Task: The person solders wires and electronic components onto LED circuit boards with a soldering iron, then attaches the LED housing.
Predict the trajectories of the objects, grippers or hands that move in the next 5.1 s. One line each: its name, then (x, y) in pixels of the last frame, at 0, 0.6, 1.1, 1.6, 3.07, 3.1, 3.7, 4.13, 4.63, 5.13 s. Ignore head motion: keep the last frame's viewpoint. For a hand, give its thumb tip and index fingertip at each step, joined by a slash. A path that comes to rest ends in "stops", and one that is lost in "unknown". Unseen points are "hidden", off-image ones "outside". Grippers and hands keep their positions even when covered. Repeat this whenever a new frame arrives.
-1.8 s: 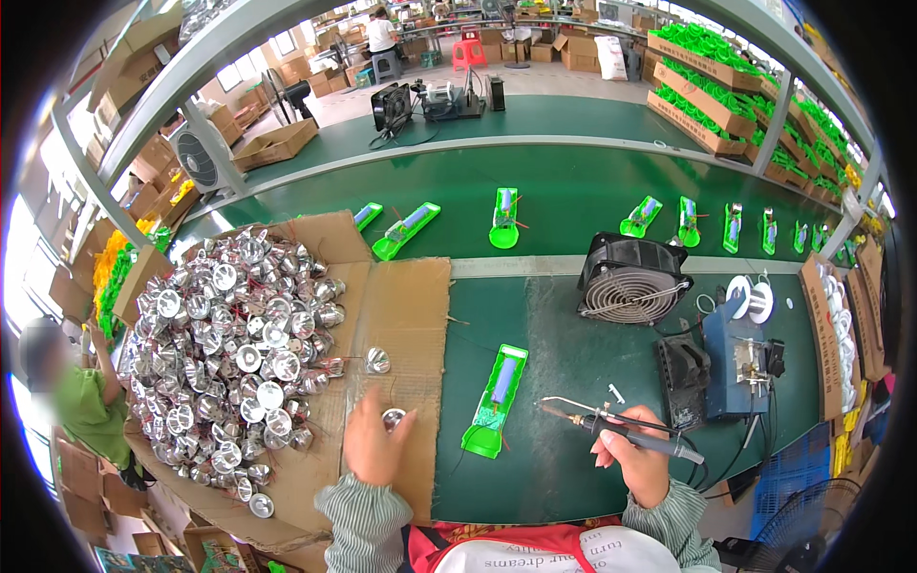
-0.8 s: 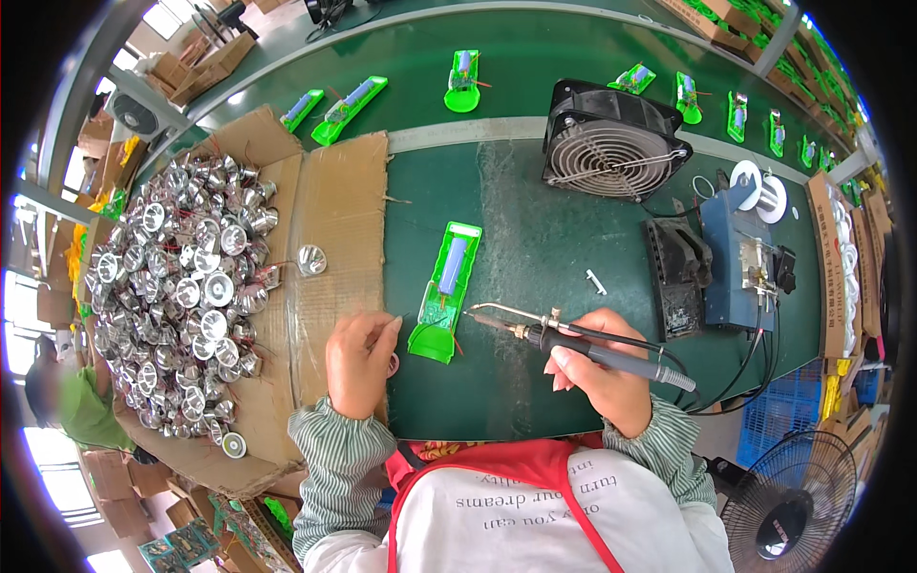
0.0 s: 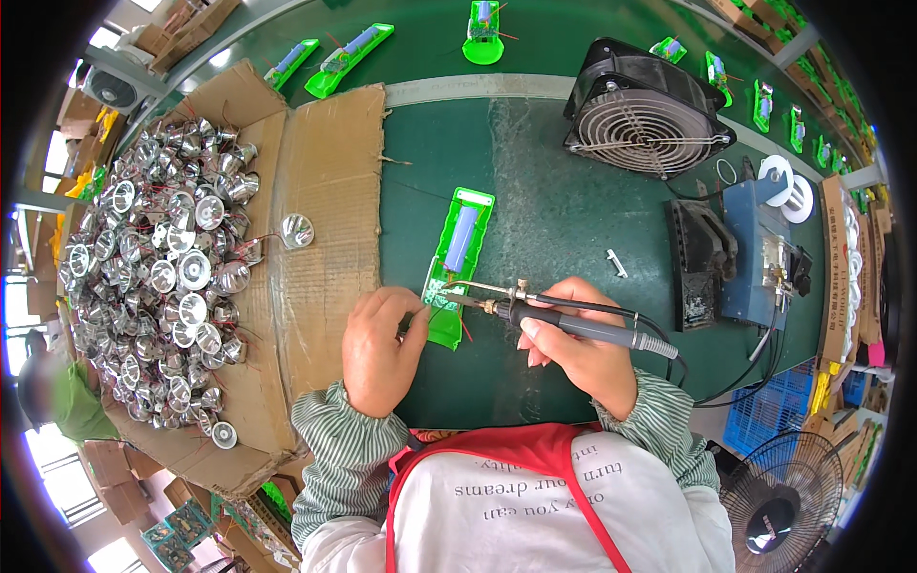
grey soldering iron: (567, 324) (578, 323) (597, 322) (585, 326) (634, 322) (636, 320) (655, 298) (657, 292) (671, 308) (658, 337)
green housing with circuit board: (457, 266) (457, 266) (457, 266) (457, 266) (453, 233) (452, 224) (612, 39) (658, 43) stops
green housing with circuit board: (484, 32) (484, 32) (484, 32) (484, 32) (484, 32) (484, 32) (484, 32) (548, 7) (486, 115) (461, 270)
silver LED reflector cup: (403, 329) (402, 331) (394, 339) (405, 336) (403, 321) (400, 311) (548, 129) (608, 63) (608, 63) hidden
left hand: (422, 316)/(417, 311) (424, 317)/(418, 314) (379, 330)/(371, 306) (425, 317)/(420, 314) (432, 309)/(409, 281) (427, 298)/(404, 270) (590, 63)/(578, 54) (546, 65)/(555, 33) (482, 201)/(505, 134) (320, 281)/(302, 265)
right hand: (531, 327)/(537, 315) (543, 323)/(548, 307) (560, 325)/(565, 307) (548, 331)/(553, 318) (600, 318)/(604, 304) (603, 317)/(605, 306) (631, 295)/(634, 289) (637, 289)/(640, 281) (647, 307)/(655, 298) (633, 334)/(641, 318)

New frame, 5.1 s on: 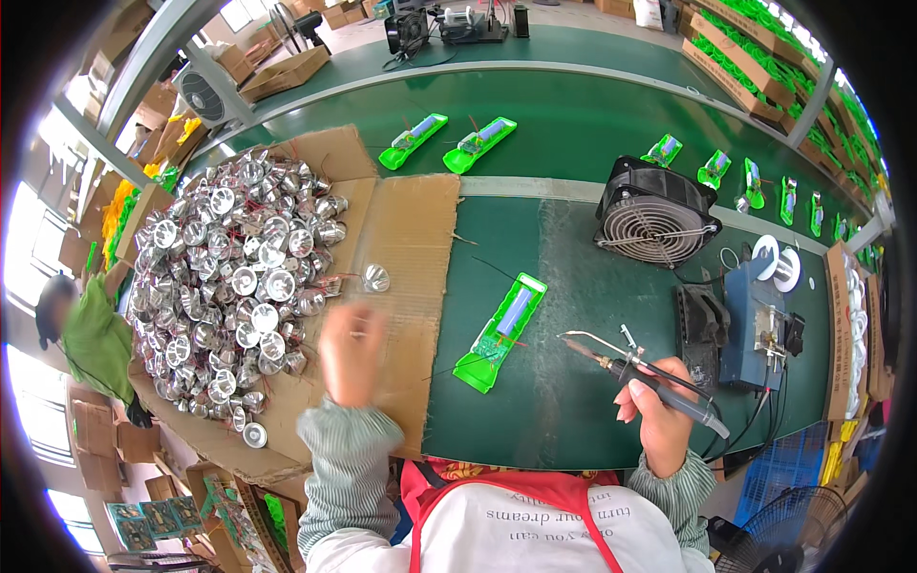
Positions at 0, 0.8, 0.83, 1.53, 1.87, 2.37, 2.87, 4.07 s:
grey soldering iron: (656, 387) (611, 386) (610, 387) (581, 375) (580, 375) (580, 377) (589, 376) (580, 377)
silver LED reflector cup: (374, 279) (440, 393) (440, 392) (448, 372) (449, 372) (449, 371) hidden (448, 372)
left hand: (389, 321)/(375, 306) (447, 350)/(444, 342) (454, 355)/(451, 347) (468, 361)/(463, 360) stops
right hand: (635, 384)/(643, 372) (590, 389)/(595, 377) (586, 390)/(592, 377) (554, 376)/(559, 370) (555, 377)/(561, 369) (554, 378)/(557, 371) (563, 377)/(568, 372) (555, 379)/(560, 369)

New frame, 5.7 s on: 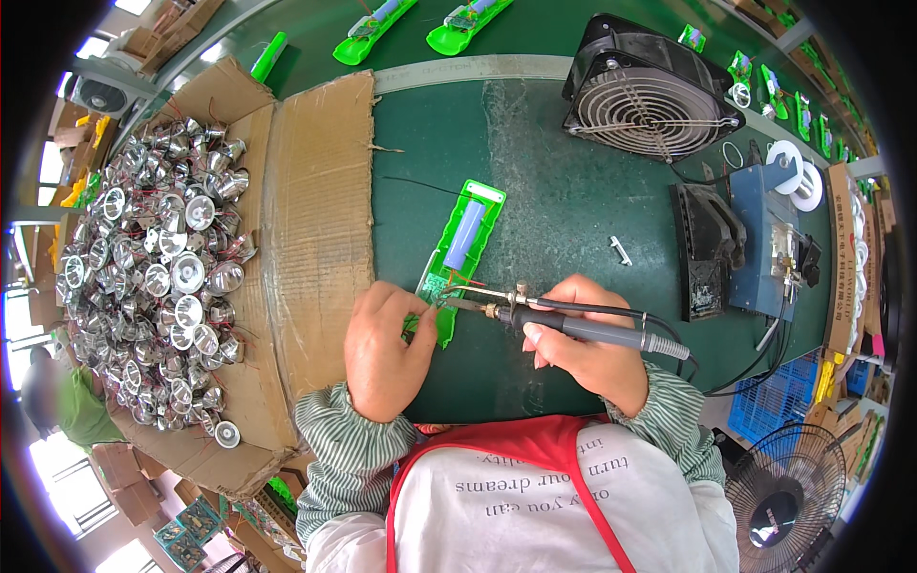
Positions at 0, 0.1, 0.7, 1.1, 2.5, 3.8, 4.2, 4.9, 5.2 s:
grey soldering iron: (570, 325) (572, 324) (611, 327) (640, 316) (654, 313) (603, 337) (588, 329) (572, 319) (590, 321)
green housing with circuit board: (458, 259) (458, 259) (457, 253) (483, 111) (689, 33) stops
green housing with circuit board: (467, 21) (467, 21) (467, 21) (467, 21) (463, 259) stops
left hand: (428, 316)/(419, 314) (428, 316)/(419, 316) (434, 329)/(422, 310) (447, 178)/(436, 141) (460, 316)/(445, 260) (406, 301)/(405, 294) (431, 318)/(426, 315) (424, 314)/(418, 313) (425, 315)/(419, 311)
right hand: (533, 331)/(539, 316) (536, 331)/(542, 317) (577, 332)/(581, 316) (604, 315)/(609, 303) (633, 311)/(639, 294) (572, 342)/(574, 324) (555, 334)/(558, 321) (537, 325)/(543, 314) (556, 327)/(561, 311)

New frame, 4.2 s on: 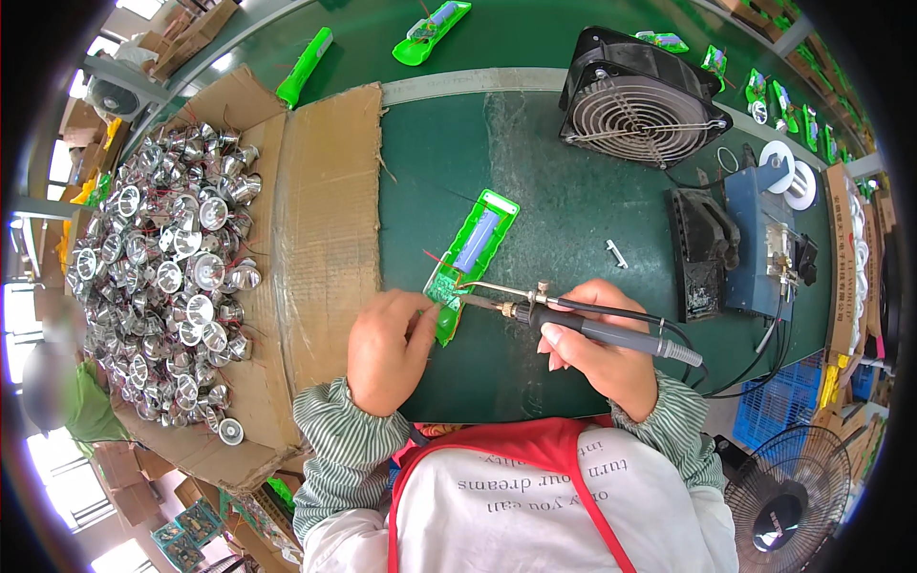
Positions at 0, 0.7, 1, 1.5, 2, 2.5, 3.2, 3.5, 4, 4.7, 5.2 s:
grey soldering iron: (585, 327) (569, 318) (587, 319) (595, 323) (584, 323) (563, 318) (594, 321) (627, 311) (647, 291) (662, 293) (648, 311)
green housing with circuit board: (468, 265) (468, 265) (468, 265) (468, 265) (468, 265) (468, 265) (468, 265) (447, 222) (581, 40) (645, 28) (645, 28)
green housing with circuit board: (431, 32) (431, 32) (431, 32) (431, 32) (431, 32) (431, 32) (431, 32) (431, 32) (431, 32) (482, 70) (451, 250)
silver LED reflector cup: hidden hidden hidden (417, 345) (400, 319) (404, 328) (403, 324) (390, 303) hidden hidden hidden
left hand: (435, 319)/(430, 316) (428, 314)/(423, 313) (429, 315)/(424, 312) (397, 336)/(377, 315) (417, 307)/(414, 303) (424, 313)/(420, 307) (431, 318)/(421, 308) (419, 294)/(401, 262) (544, 75)/(538, 69) (470, 118)/(460, 69) (370, 295)/(358, 270)
right hand: (552, 331)/(556, 320) (536, 323)/(542, 314) (554, 325)/(559, 311) (562, 328)/(566, 313) (550, 326)/(555, 314) (530, 321)/(537, 312) (560, 322)/(565, 309) (593, 310)/(598, 294) (621, 289)/(624, 281) (640, 287)/(646, 276) (626, 308)/(633, 293)

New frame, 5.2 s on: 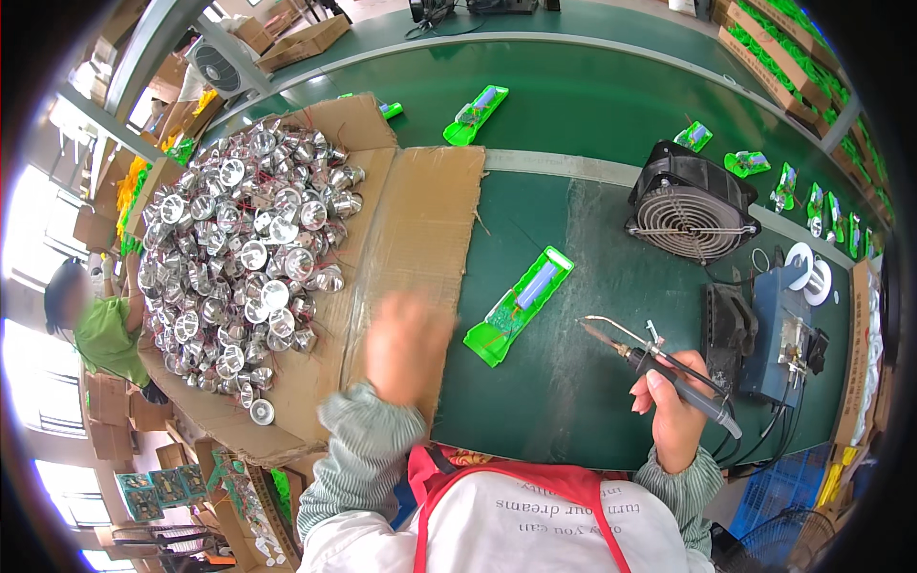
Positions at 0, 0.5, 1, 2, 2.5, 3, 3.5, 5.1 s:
grey soldering iron: (671, 380) (663, 391) (638, 381) (600, 363) (617, 369) (620, 370) (623, 371) (606, 361)
silver LED reflector cup: hidden (335, 233) hidden hidden hidden (457, 368) hidden (450, 345)
left hand: (442, 326)/(439, 302) (333, 243)/(331, 239) (446, 317)/(447, 319) (483, 338)/(481, 331) (482, 337)/(480, 331) (483, 369)/(483, 342) (474, 370)/(481, 348) (452, 319)/(458, 300)
right hand: (653, 374)/(660, 364) (643, 386)/(650, 373) (614, 376)/(620, 368) (571, 364)/(578, 356) (588, 367)/(594, 357) (592, 368)/(598, 357) (595, 368)/(602, 357) (580, 359)/(586, 351)

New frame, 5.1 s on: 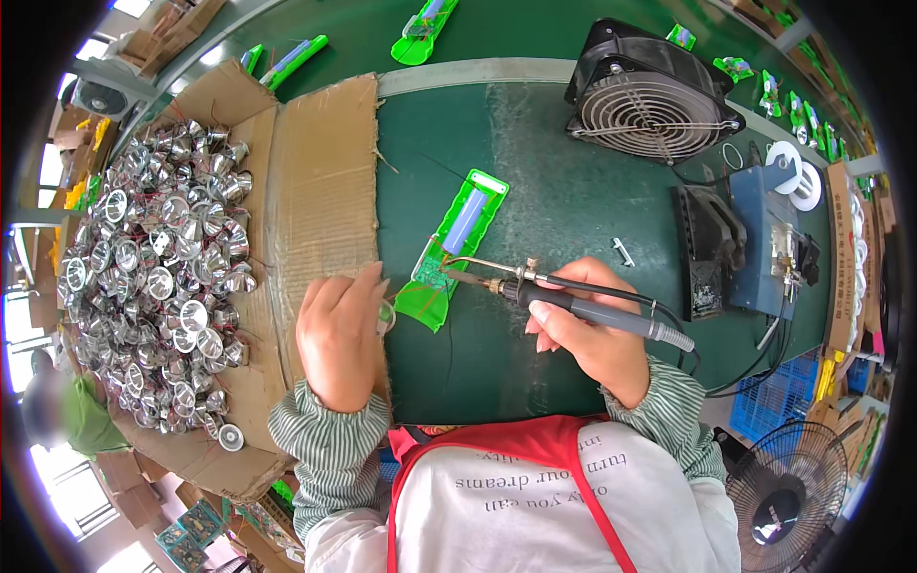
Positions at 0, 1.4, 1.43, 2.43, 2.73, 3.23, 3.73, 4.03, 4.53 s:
grey soldering iron: (575, 305) (570, 302) (572, 302) (659, 295) (669, 287) (671, 292) (658, 318) (651, 327) (621, 330)
green housing with circuit board: (453, 249) (453, 249) (453, 249) (576, 31) (646, 23) stops
green housing with circuit board: (424, 29) (424, 29) (424, 29) (424, 29) outside (477, 101) (454, 257) stops
silver LED reflector cup: (383, 318) hidden hidden (520, 97) (633, 67) hidden hidden hidden hidden
silver LED reflector cup: hidden hidden hidden hidden hidden hidden hidden (201, 248) (353, 334)
left hand: (375, 290)/(375, 266) (414, 294)/(405, 289) (414, 294)/(405, 290) (554, 70)/(542, 47) (501, 36)/outside (464, 163)/(455, 97) (274, 277)/(255, 260) (204, 243)/(197, 238) (336, 288)/(333, 283)
right hand: (541, 310)/(546, 297) (534, 309)/(539, 297) (537, 309)/(542, 296) (631, 287)/(635, 278) (640, 277)/(644, 270) (648, 288)/(654, 277) (634, 314)/(641, 294) (623, 324)/(628, 307) (591, 331)/(596, 314)

